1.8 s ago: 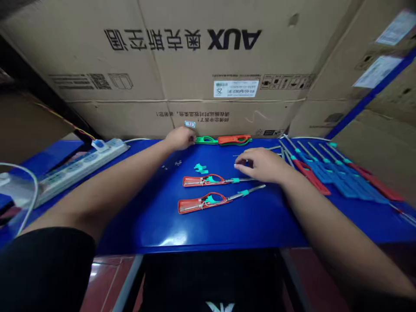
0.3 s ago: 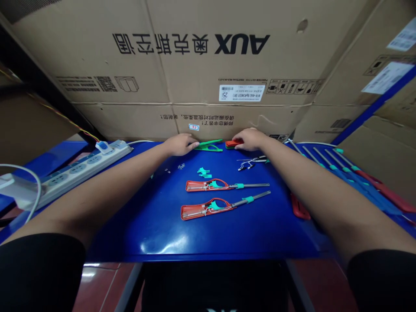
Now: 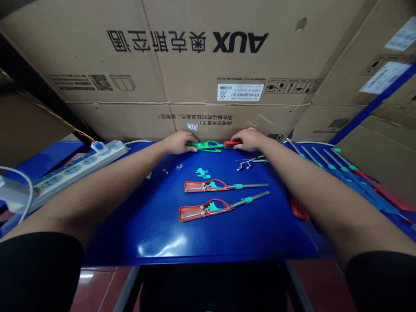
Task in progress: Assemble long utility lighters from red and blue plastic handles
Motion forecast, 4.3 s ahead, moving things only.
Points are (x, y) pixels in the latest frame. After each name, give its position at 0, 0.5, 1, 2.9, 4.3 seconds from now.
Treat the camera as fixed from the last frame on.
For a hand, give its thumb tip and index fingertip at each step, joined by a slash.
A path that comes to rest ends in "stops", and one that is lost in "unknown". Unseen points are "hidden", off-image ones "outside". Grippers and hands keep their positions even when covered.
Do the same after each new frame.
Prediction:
teal trigger: (213, 207) (213, 207) (213, 207) hidden (219, 200)
clear gas tank: (192, 214) (192, 214) (192, 214) hidden (204, 210)
right hand: (234, 148)/(231, 143) (234, 148)/(230, 143) (233, 146)/(231, 142) (216, 185)/(220, 187) (218, 206)/(225, 206)

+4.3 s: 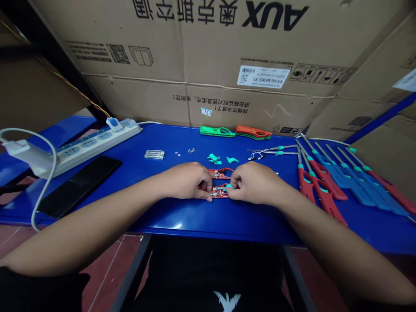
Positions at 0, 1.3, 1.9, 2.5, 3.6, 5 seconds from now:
orange handle base shell: (220, 174) (217, 174) (218, 176) (219, 174) (218, 175) (205, 174)
clear gas tank: (213, 193) hidden hidden hidden hidden (178, 180)
clear gas tank: hidden (209, 172) (210, 173) (211, 171) (215, 173) (190, 171)
left hand: (211, 201)/(209, 196) (209, 178)/(210, 175) (210, 178)/(210, 178) (213, 175)/(213, 174) (215, 177)/(219, 177) (180, 162)/(173, 166)
right hand: (230, 190)/(235, 191) (225, 177)/(225, 179) (229, 179)/(230, 181) (226, 171)/(224, 172) (221, 172)/(226, 177) (182, 150)/(184, 150)

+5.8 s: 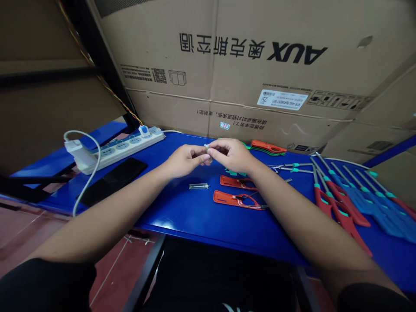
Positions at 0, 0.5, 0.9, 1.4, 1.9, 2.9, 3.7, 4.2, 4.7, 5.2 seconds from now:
clear gas tank: (198, 186) (198, 186) (198, 186) (198, 186) (198, 186) (198, 186) (198, 186) (173, 175) hidden hidden
clear gas tank: (207, 149) (210, 151) (210, 154) (211, 160) (212, 163) (177, 142) (178, 157) hidden hidden hidden
left hand: (213, 157)/(211, 163) (211, 158)/(210, 153) (210, 160)/(211, 156) (210, 166)/(208, 164) (214, 173)/(213, 169) (185, 150)/(187, 147) (182, 156)/(185, 155) (179, 147)/(183, 148) (186, 153)/(186, 148) (185, 154)/(189, 150)
right hand: (210, 151)/(208, 155) (215, 142)/(217, 152) (216, 145)/(219, 155) (216, 156)/(218, 159) (217, 160)/(220, 163) (213, 152)/(212, 155) (208, 170)/(207, 169) (176, 178)/(180, 176) (195, 162)/(192, 164) (190, 162)/(188, 165)

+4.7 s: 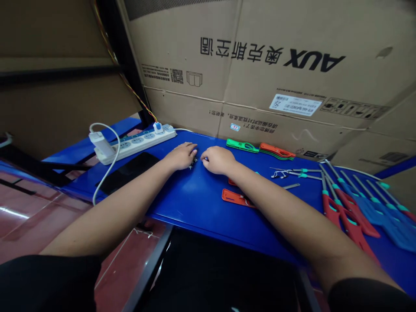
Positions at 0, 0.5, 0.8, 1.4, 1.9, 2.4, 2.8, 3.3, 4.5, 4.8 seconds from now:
orange handle base shell: (238, 198) (238, 198) (238, 198) (238, 198) (238, 198) (238, 198) (257, 197) (250, 198) (240, 198) (240, 198)
orange handle base shell: (232, 182) (232, 182) (232, 182) (245, 182) (249, 182) (255, 181) stops
metal nozzle tubes with teal collars and wires: (291, 186) (291, 186) (291, 186) (291, 186) (291, 186) (289, 192) (288, 195) (286, 199) (315, 171) (308, 173)
left hand: (196, 151)/(196, 146) (195, 152)/(199, 149) (196, 150)/(201, 146) (244, 172)/(241, 175) (241, 182)/(243, 185) (241, 191)/(240, 192) (238, 196)/(236, 196) (235, 195)/(233, 197) (236, 184)/(238, 184) (237, 185)/(238, 185)
right hand: (205, 160)/(202, 162) (200, 160)/(198, 163) (234, 153)/(228, 152) (261, 184)/(258, 186) (255, 181)/(255, 183) (252, 200)/(252, 201) (256, 194)/(254, 192) (285, 210)/(275, 197) (313, 179)/(309, 175) (306, 179)/(298, 170)

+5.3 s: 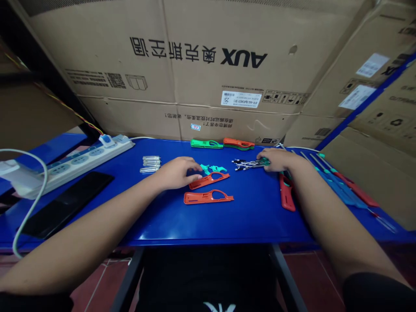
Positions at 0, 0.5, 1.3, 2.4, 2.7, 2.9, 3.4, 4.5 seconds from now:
orange handle base shell: (207, 198) (207, 198) (209, 199) (206, 142) stops
orange handle base shell: (209, 179) (208, 182) (209, 194) (206, 140) stops
red utility lighter: (286, 193) (286, 193) (286, 193) (286, 193) (286, 193) (286, 193) (286, 193) (306, 206)
red utility lighter: (301, 196) (301, 196) (301, 196) hidden hidden hidden hidden (312, 187)
left hand: (201, 177)/(202, 173) (196, 180)/(199, 182) (198, 208)/(201, 195) (197, 145)/(202, 139) (197, 144)/(201, 138) (197, 144)/(200, 138) (210, 169)/(215, 155) (291, 211)/(290, 191)
right hand: (266, 167)/(257, 159) (228, 184)/(227, 181) (231, 203)/(231, 198) (221, 147)/(220, 144) (221, 147)/(220, 144) (220, 147)/(220, 144) (232, 145)/(232, 142) (294, 203)/(295, 188)

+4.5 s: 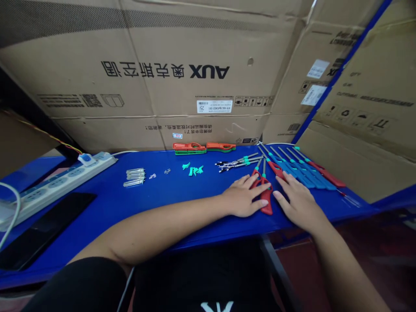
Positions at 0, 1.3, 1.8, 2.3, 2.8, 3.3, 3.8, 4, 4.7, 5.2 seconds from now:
red utility lighter: (265, 194) (205, 192) (201, 188) (199, 190) (187, 196) (194, 181) (198, 192) (195, 192) (182, 197) (185, 194)
red utility lighter: (281, 178) (229, 198) (225, 203) stops
left hand: (269, 203)/(268, 185) (191, 204)/(208, 187) (196, 195)/(196, 188) (193, 196)/(196, 186) (177, 207)/(185, 195) (185, 189)/(188, 180) (193, 194)/(196, 194) (189, 191)/(193, 189) (177, 204)/(182, 198) (180, 201)/(180, 195)
right hand: (273, 195)/(274, 182) (233, 186)/(229, 181) (215, 186)/(218, 183) (213, 190)/(217, 190) (202, 198)/(209, 191) (222, 182)/(218, 171) (205, 195)/(200, 190) (207, 195)/(198, 188) (198, 199)/(193, 196) (200, 191)/(197, 188)

